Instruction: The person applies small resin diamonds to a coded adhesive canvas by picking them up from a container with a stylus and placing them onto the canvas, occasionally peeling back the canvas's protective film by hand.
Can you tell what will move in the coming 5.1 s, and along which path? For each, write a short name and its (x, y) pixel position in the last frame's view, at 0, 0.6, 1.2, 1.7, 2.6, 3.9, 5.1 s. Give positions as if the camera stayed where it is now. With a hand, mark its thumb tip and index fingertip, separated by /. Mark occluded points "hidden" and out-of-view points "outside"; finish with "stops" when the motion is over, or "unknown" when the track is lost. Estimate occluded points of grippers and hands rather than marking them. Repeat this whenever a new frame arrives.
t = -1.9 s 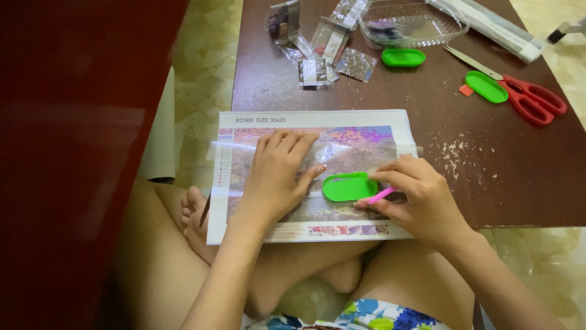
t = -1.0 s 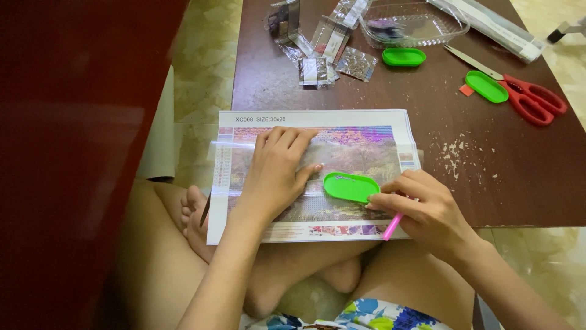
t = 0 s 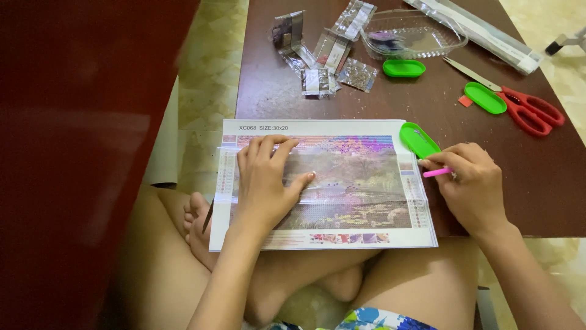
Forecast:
green oval tray with diamonds: (419, 141) (419, 136) (416, 141) (429, 140) (436, 143) stops
pink stylus pen: (438, 171) (415, 171) (445, 152) (455, 149) (396, 160) (435, 161) (466, 145)
left hand: (310, 176)/(297, 142) (274, 163)/(244, 135) (263, 172)/(221, 148) (260, 168)/(232, 149) (264, 170)/(234, 134) (251, 168)/(240, 151) (259, 156)/(247, 150)
right hand: (437, 167)/(430, 160) (391, 178)/(405, 161) (415, 155)/(436, 143) (427, 155)/(454, 134) (378, 162)/(382, 150) (404, 179)/(420, 170) (416, 157)/(422, 157)

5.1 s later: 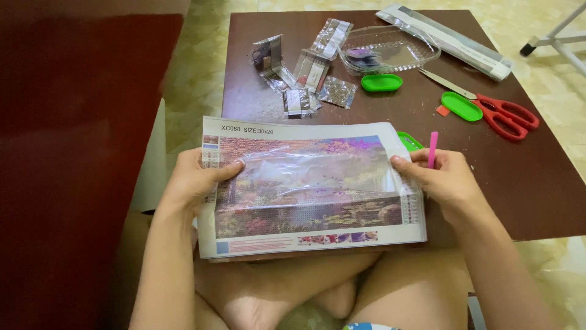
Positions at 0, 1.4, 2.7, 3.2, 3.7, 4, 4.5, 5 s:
pink stylus pen: (432, 150) (403, 163) (430, 145) (428, 135) (395, 139) stops
diamond painting canvas with clear film: (308, 186) (297, 197) stops
left hand: (244, 167)/(233, 161) (238, 186)/(214, 165) (297, 191)/(297, 156) (294, 194)/(297, 188) (298, 199)/(296, 200) (307, 208)/(294, 202) stops
right hand: (392, 164)/(397, 164) (378, 185)/(390, 182) (413, 149)/(421, 159) (426, 145)/(439, 140) (342, 156)/(345, 149) (326, 176)/(327, 165) (324, 173)/(328, 170) (379, 148)/(379, 146)

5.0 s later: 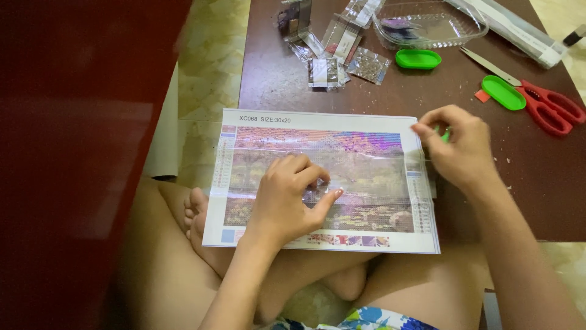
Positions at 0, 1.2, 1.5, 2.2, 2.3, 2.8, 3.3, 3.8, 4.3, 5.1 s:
green oval tray with diamonds: (444, 135) (450, 134) (446, 134) (388, 118) (380, 118) (377, 112) stops
left hand: (335, 191)/(324, 188) (332, 189)/(328, 186) (328, 170)/(317, 161) (332, 159)/(315, 150) (333, 160)/(319, 148) stops
right hand: (418, 131)/(419, 129) (437, 148)/(457, 126) (429, 147)/(452, 128) (377, 132)/(388, 110) (370, 133)/(380, 111) (343, 152)/(354, 142) (345, 149)/(355, 148) (355, 131)/(368, 136) (365, 123)/(368, 119) (347, 151)/(353, 149)

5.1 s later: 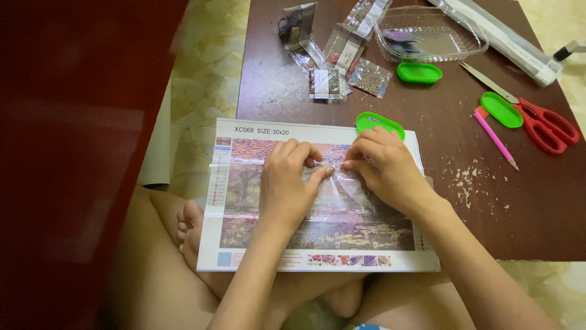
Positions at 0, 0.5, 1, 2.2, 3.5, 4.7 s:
right hand: (345, 164)/(351, 162) (373, 130)/(381, 132) (386, 128)/(391, 125) (348, 170)/(355, 165) (394, 131)/(395, 125) (376, 135)/(377, 122)

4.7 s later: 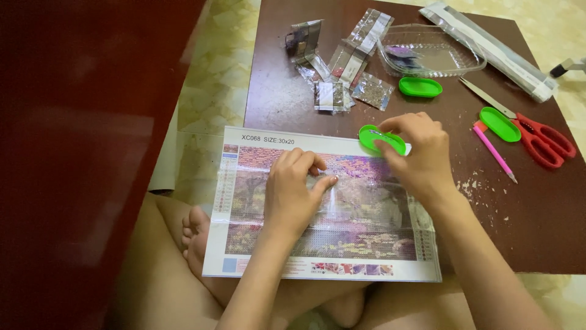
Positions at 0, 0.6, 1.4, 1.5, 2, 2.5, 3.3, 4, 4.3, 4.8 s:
left hand: (335, 184)/(322, 173) (333, 187)/(320, 170) (333, 186)/(320, 171) (334, 186)/(320, 170) (334, 188)/(319, 169) (334, 188)/(319, 170) (333, 188)/(318, 170) (333, 188)/(318, 170) (335, 186)/(318, 169) (323, 175)/(315, 166)
right hand: (378, 144)/(380, 131) (333, 173)/(337, 169) (369, 147)/(377, 143) (350, 167)/(351, 160) (331, 174)/(335, 171) (331, 175)/(335, 172) (337, 177)/(341, 175) (336, 165)/(340, 170) (351, 178)/(357, 179) (341, 179)/(347, 187)

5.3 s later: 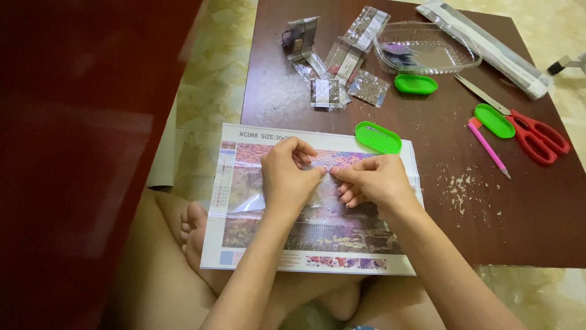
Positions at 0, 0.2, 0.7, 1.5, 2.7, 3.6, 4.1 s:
right hand: (338, 174)/(344, 181) (337, 173)/(345, 182) (336, 173)/(345, 182) (335, 171)/(344, 179) (396, 142)/(403, 146) (358, 169)/(360, 157) (346, 172)/(346, 164)

